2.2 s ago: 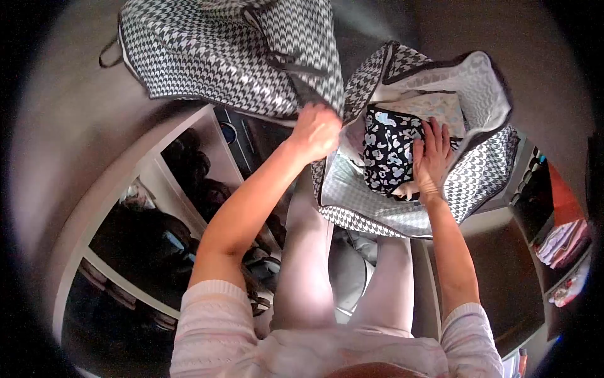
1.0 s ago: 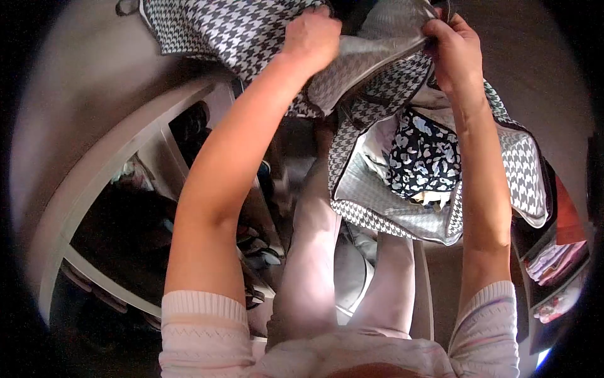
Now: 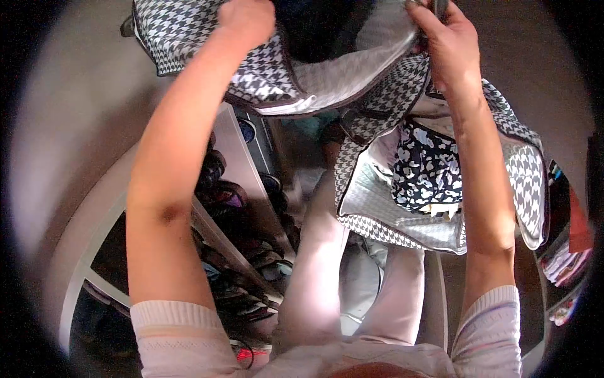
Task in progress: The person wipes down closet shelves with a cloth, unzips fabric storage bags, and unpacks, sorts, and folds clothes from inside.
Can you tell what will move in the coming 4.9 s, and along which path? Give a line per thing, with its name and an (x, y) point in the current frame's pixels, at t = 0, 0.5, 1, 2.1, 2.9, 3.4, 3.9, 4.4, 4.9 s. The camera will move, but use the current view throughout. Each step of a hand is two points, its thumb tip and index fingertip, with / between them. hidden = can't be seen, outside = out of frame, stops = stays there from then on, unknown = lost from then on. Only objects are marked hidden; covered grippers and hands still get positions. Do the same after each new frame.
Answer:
houndstooth storage bag: (288, 43) (264, 23) (245, 20) (265, 48) (253, 44) stops
folded navy pants: (321, 26) (321, 26) (321, 26) (286, 27) (432, 265) (449, 291) (443, 298) (429, 293) (436, 288)
left hand: (255, 14)/(258, 7) outside (323, 16)/(326, 18) (230, 13)/(231, 11) (376, 251)/(384, 213) (386, 290)/(396, 249) (406, 292)/(409, 257) (394, 279)/(385, 249) (399, 278)/(389, 253)
right hand: (413, 4)/(419, 5) outside outside outside/(403, 4) (421, 306)/(449, 194) (460, 285)/(454, 262) (472, 297)/(458, 283) (452, 301)/(451, 282) (454, 304)/(456, 286)

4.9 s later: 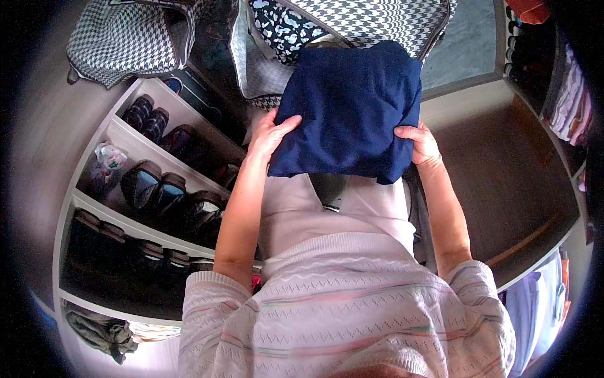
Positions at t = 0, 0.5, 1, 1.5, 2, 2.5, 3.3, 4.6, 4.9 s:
houndstooth storage bag: (132, 40) (132, 40) (132, 40) (132, 40) (132, 40) (132, 40) (132, 40) (133, 27) (126, 22)
folded navy pants: (347, 112) (337, 109) (317, 121) (309, 124) (303, 124) (304, 118) (283, 119) (270, 105) (276, 104)
left hand: (299, 118)/(291, 104) (327, 95)/(325, 84) (331, 113)/(332, 97) (331, 132)/(331, 107) (320, 144)/(319, 123) (310, 132)/(308, 117) (267, 118)/(264, 105) (112, 64)/(113, 64) (84, 73)/(87, 76)
right hand: (397, 132)/(388, 111) (346, 174)/(336, 141) (381, 133)/(390, 114) (351, 161)/(360, 149) (350, 161)/(359, 146) (367, 142)/(380, 128) (333, 132)/(330, 103) (312, 133)/(312, 106) (311, 136)/(313, 107)

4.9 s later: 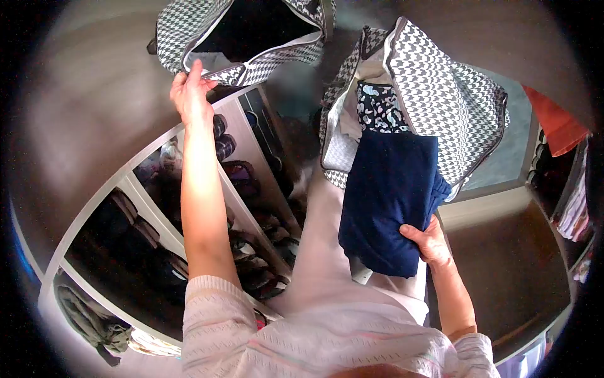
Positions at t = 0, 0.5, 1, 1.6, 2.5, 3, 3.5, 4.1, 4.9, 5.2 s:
houndstooth storage bag: (245, 36) (244, 19) (243, 23) (260, 51) stops
houndstooth storage bag: (415, 104) (415, 104) (415, 104) (415, 104) (414, 129) (414, 138) stops
folded navy pants: (392, 200) (393, 194) (397, 192) (443, 165) (466, 214) (473, 235) (463, 233) (451, 231) (459, 232) (458, 240)
stack of leopard-print and beige bras: (380, 109) (380, 109) (380, 109) (380, 109) (387, 122) (390, 129) (382, 126) (374, 122) (430, 118) (444, 142)
left hand: (197, 62)/(197, 67) (173, 30)/(179, 34) (207, 19)/(205, 38) (313, 99)/(308, 96) unknown
right hand: (402, 229)/(404, 206) (399, 225)/(400, 204) (401, 225)/(401, 201) (446, 201)/(449, 185) unknown

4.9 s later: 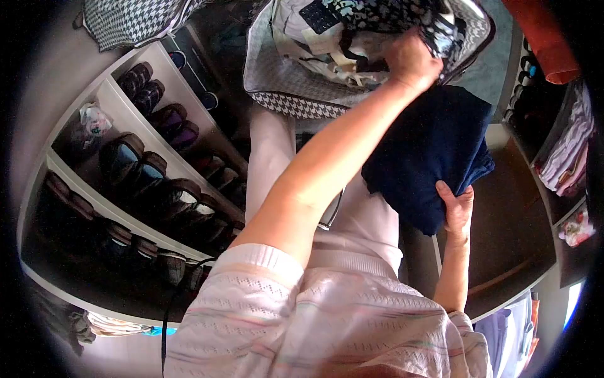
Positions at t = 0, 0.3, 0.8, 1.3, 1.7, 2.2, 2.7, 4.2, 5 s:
folded navy pants: (434, 156) (434, 167) (450, 151) (416, 44) (450, 103) stops
stack of leopard-print and beige bras: (387, 26) (405, 51) (268, 129) (240, 127) (310, 127) (355, 139) (350, 154) (335, 156) (342, 158)
left hand: (434, 61)/(424, 48) (435, 86)/(421, 73) (244, 167)/(239, 141) (218, 172)/(208, 137) (321, 169)/(312, 144) (359, 202)/(362, 170) (350, 148)/(348, 156) (306, 205)/(316, 199) (310, 205)/(318, 203)
right hand: (439, 185)/(445, 170) (441, 187)/(447, 172) (455, 188)/(463, 173) (443, 56)/(444, 51) (398, 139)/(412, 99) (408, 153)/(378, 136) (375, 167)/(364, 158) (376, 184)/(377, 170) (385, 179)/(405, 161)

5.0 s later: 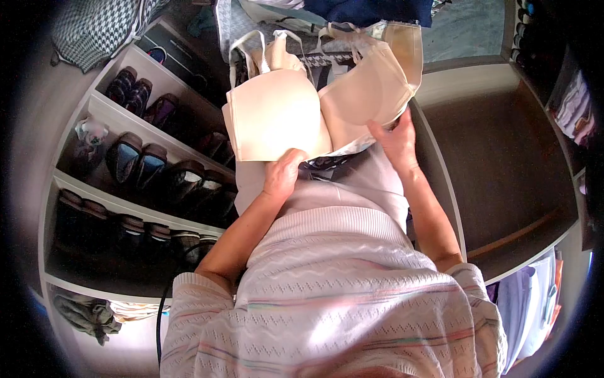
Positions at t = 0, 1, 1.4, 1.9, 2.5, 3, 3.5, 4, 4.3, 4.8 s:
stack of leopard-print and beige bras: (321, 106) (337, 91) (334, 86) (338, 95) (373, 98) (378, 99) (397, 106) (371, 105) (356, 98) (320, 153)
left hand: (297, 160)/(304, 156) (299, 98)/(304, 94) (295, 98)/(284, 73) (334, 131)/(320, 86) (399, 188)/(412, 128) (410, 181)/(418, 136) (411, 200)/(436, 177) (359, 150)/(362, 110) (314, 135)/(312, 91) (351, 114)/(366, 113)
right hand: (373, 121)/(393, 99) (361, 143)/(353, 118) (367, 139)/(357, 116) (383, 132)/(365, 124) (401, 155)/(379, 140) (406, 144)/(383, 128) (406, 165)/(384, 145) (418, 172)/(413, 145) (391, 177)/(396, 152) (380, 214)/(378, 176)

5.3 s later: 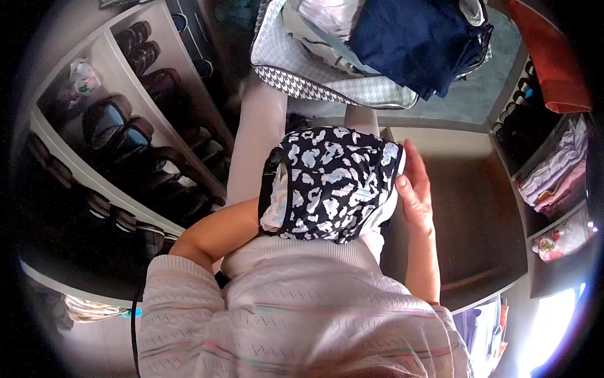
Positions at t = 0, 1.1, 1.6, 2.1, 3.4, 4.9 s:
houndstooth storage bag: (359, 52) (372, 13) (382, 19) (373, 13) outside outside
stack of leopard-print and beige bras: (332, 184) (355, 27) (355, 15) outside outside hidden
left hand: (362, 226)/(369, 229) (281, 1)/outside outside outside outside outside
right hand: (401, 180)/(399, 152) (383, 52)/(384, 41) (383, 28)/(382, 18) outside outside outside

